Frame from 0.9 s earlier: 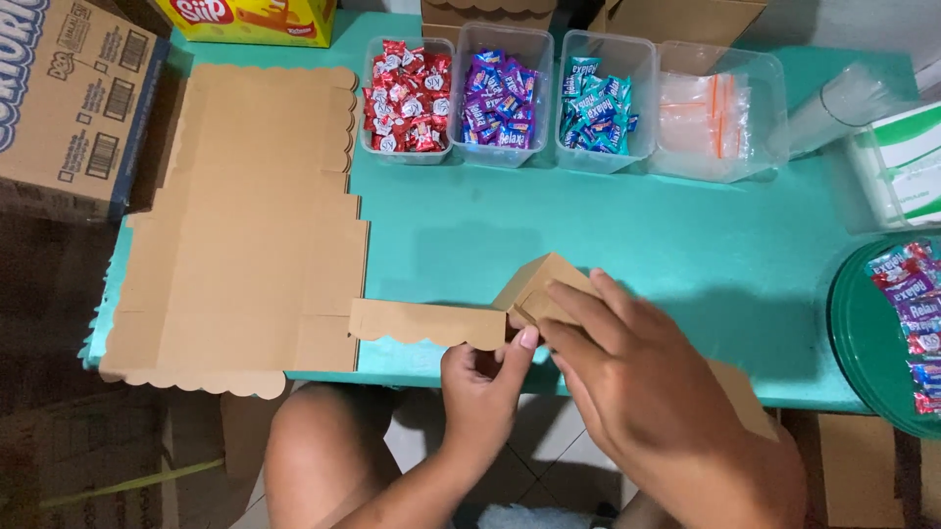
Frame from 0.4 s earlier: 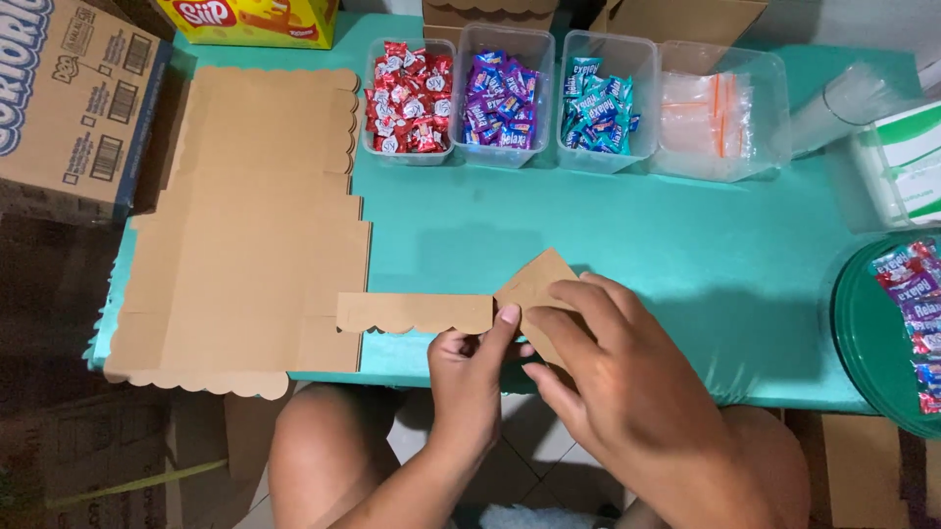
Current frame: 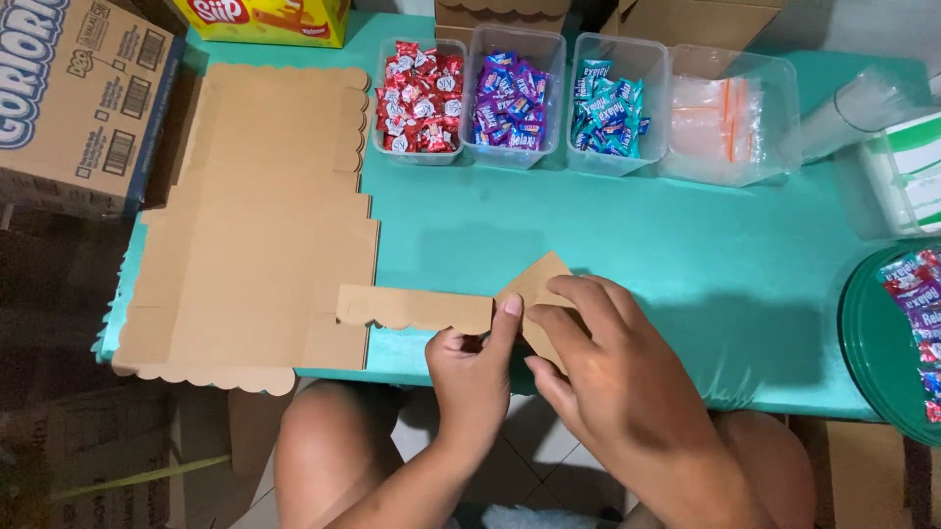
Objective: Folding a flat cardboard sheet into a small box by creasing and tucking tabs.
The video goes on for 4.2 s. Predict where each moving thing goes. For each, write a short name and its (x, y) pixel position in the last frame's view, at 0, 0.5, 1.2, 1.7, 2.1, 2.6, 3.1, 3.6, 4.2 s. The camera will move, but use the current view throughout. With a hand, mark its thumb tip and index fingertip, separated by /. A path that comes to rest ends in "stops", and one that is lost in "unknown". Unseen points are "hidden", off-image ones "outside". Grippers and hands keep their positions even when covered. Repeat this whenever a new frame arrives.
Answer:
partly folded brown cardboard box: (538, 301) (545, 306) (538, 253) (533, 230) (536, 237) (529, 229) (529, 222) (527, 221) (528, 208)
left hand: (509, 307)/(512, 340) (504, 305)/(512, 333) (458, 262)/(418, 230) (433, 274)/(444, 247) (450, 328)/(431, 269) (489, 332)/(445, 247) (465, 377)/(438, 269) (474, 348)/(452, 276) (458, 275)/(453, 288)
right hand: (542, 372)/(528, 313) (554, 378)/(558, 312) (631, 251)/(628, 227) (642, 238)/(619, 228) (638, 325)/(626, 285) (584, 322)/(612, 267) (617, 365)/(616, 289) (609, 343)/(619, 297) (617, 266)/(615, 275)

